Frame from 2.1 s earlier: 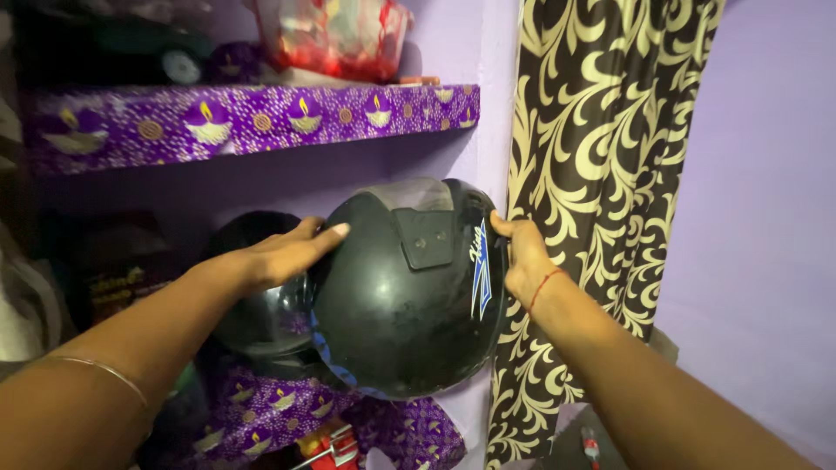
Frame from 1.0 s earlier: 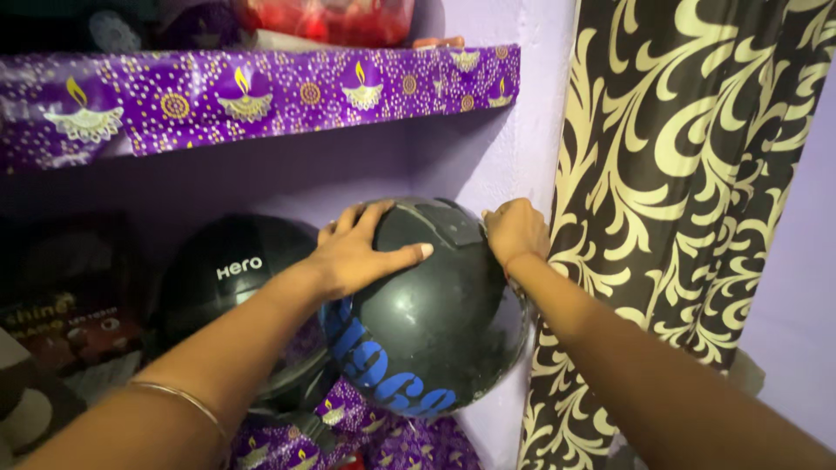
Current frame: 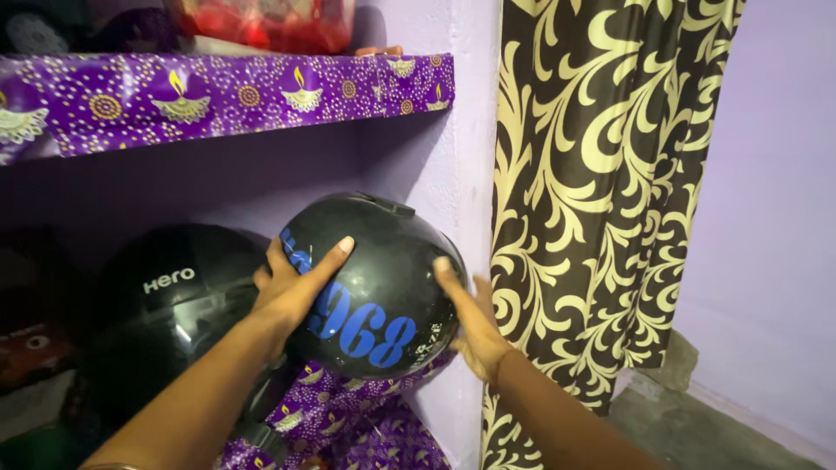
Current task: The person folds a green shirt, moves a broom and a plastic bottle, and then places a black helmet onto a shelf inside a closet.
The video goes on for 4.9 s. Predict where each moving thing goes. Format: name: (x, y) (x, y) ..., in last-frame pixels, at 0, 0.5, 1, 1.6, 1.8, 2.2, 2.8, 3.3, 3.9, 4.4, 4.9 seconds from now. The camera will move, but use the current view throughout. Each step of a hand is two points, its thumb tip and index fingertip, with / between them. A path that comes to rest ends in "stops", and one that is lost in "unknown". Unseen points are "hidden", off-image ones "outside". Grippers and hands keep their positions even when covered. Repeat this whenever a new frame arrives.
black helmet with blue numbers: (372, 287) (348, 256) (346, 270) (351, 274) (352, 284) (339, 280) (318, 250) stops
left hand: (347, 241)/(276, 222) (341, 223)/(268, 197) (366, 286)/(305, 211) (376, 308)/(339, 219) (367, 323)/(346, 231) (349, 335)/(336, 235) (368, 289)/(349, 234) (578, 197)/(529, 156) outside/(802, 53) outside outside
right hand: (443, 260)/(450, 265) (455, 286)/(414, 273) (430, 301)/(402, 288) (366, 328)/(424, 295) (357, 336)/(438, 307) (352, 352)/(427, 328) (390, 297)/(434, 236) (617, 244)/(674, 152) outside outside outside

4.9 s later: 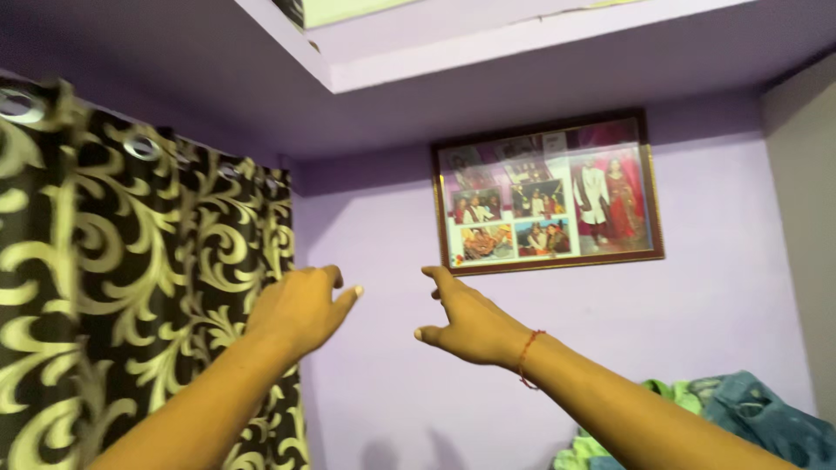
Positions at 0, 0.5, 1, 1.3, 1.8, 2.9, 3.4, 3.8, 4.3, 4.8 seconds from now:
left hand: (357, 292)/(333, 286) (388, 277)/(369, 279) (380, 279)/(356, 284) (362, 282)/(334, 290) (297, 299)/(268, 302) (102, 374)/(56, 388) outside outside outside outside
right hand: (420, 338)/(429, 271) (448, 310)/(450, 251) (444, 310)/(436, 259) (418, 307)/(408, 263) (336, 333)/(320, 280) (177, 398)/(128, 340) outside outside outside outside

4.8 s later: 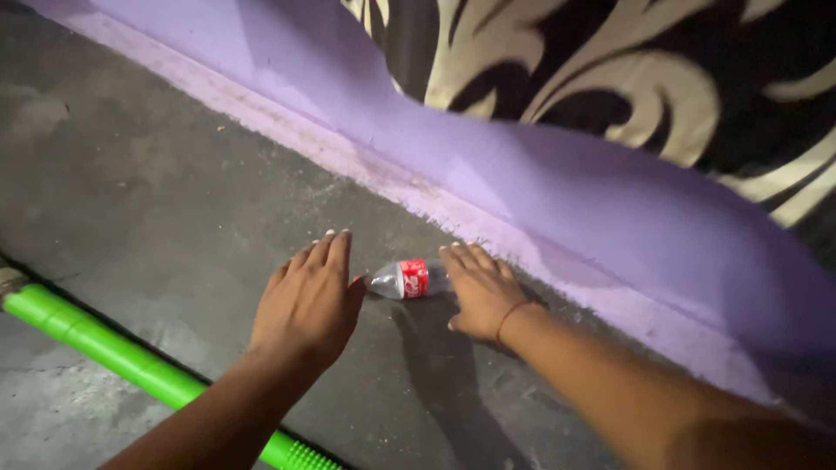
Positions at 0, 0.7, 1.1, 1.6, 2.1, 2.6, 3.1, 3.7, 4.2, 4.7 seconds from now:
plastic Coca-Cola bottle: (408, 279) (347, 203) hidden hidden hidden hidden hidden hidden hidden hidden
left hand: (361, 280)/(341, 229) (342, 228)/(291, 233) unknown
right hand: (452, 325)/(444, 248) (376, 300)/(411, 234) unknown

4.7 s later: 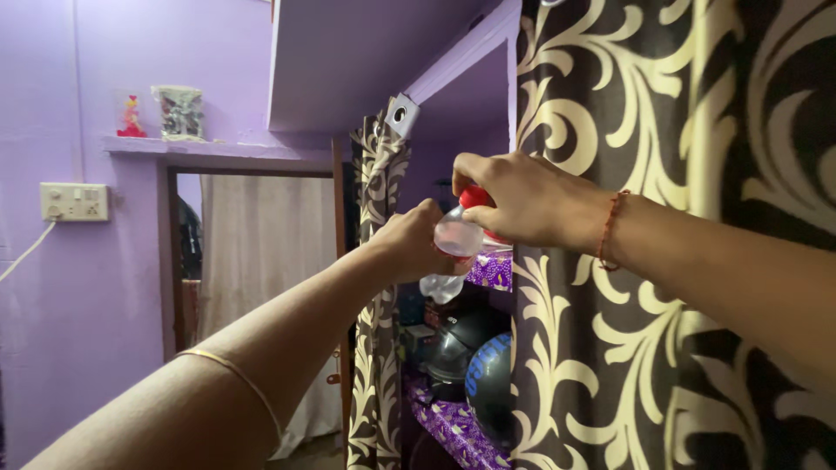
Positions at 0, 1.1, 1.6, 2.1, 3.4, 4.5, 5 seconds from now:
plastic Coca-Cola bottle: (455, 248) (464, 137) (456, 151) (474, 194) (473, 192) (462, 186) (462, 186)
black and cream patterned curtain panel: (376, 300) (376, 300) (376, 300) (376, 300) (376, 300) (375, 179) (384, 178)
left hand: (467, 271)/(441, 224) (479, 155)/(461, 128) (488, 157)/(475, 146) (501, 198)/(488, 192) (498, 206)/(469, 192) (404, 202)/(401, 186) (376, 216)/(374, 200)
right hand: (472, 213)/(470, 193) (471, 109)/(472, 99) (478, 147)/(483, 106) (501, 221)/(515, 196) (484, 206)/(495, 179) (400, 200)/(411, 177) (387, 189)/(396, 180)

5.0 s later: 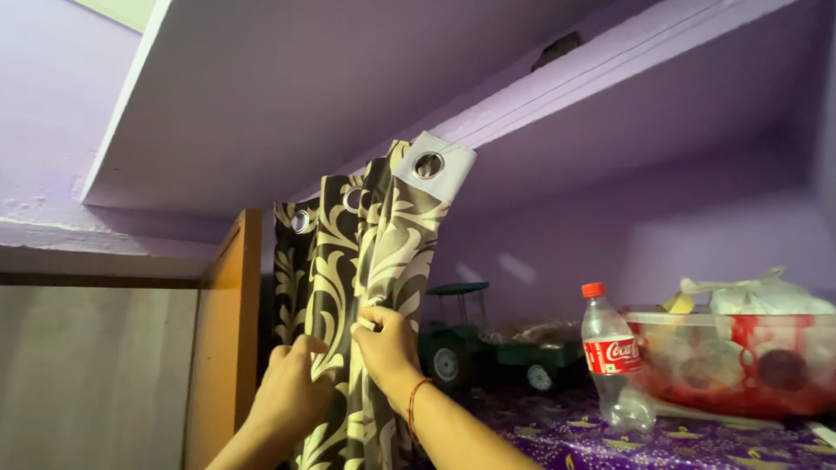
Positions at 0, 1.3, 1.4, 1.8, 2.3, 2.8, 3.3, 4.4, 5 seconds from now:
black and cream patterned curtain panel: (355, 307) (444, 274) (473, 261) (569, 213) (585, 241) (621, 285) outside hidden hidden
left hand: (323, 377)/(317, 343) (487, 208)/(486, 220) (520, 180)/(518, 200) (659, 101)/(654, 124) (768, 118)/(740, 151) outside unknown
right hand: (349, 324)/(362, 304) (619, 88)/(619, 123) (657, 51)/(670, 89) outside outside outside unknown

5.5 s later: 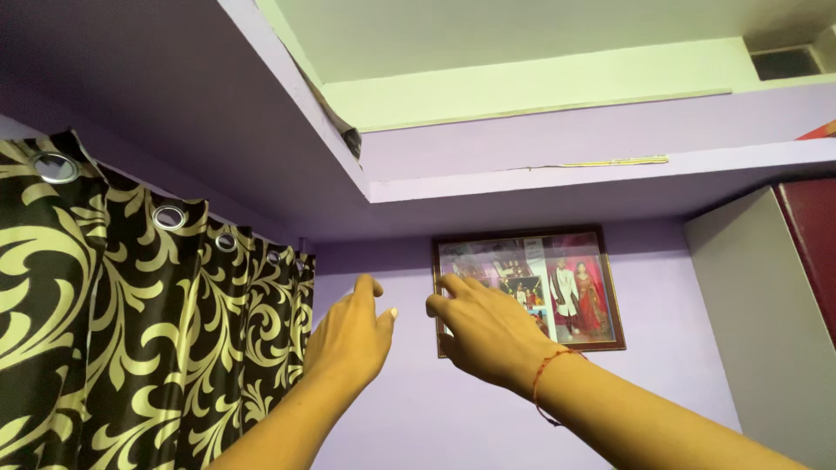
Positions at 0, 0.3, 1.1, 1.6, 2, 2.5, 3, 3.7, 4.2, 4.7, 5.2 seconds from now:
left hand: (389, 310)/(371, 292) (390, 301)/(373, 289) (408, 285)/(390, 278) (428, 277)/(407, 271) (438, 268)/(420, 264) (430, 272)/(414, 269) (397, 284)/(379, 277) (391, 287)/(371, 277) outside/(397, 456) outside outside
right hand: (448, 334)/(438, 316) (463, 330)/(455, 310) (500, 308)/(484, 287) (517, 309)/(512, 293) (509, 308)/(498, 287) (491, 288)/(485, 276) (454, 301)/(447, 289) (444, 305)/(430, 289) (437, 467)/(406, 445) outside outside

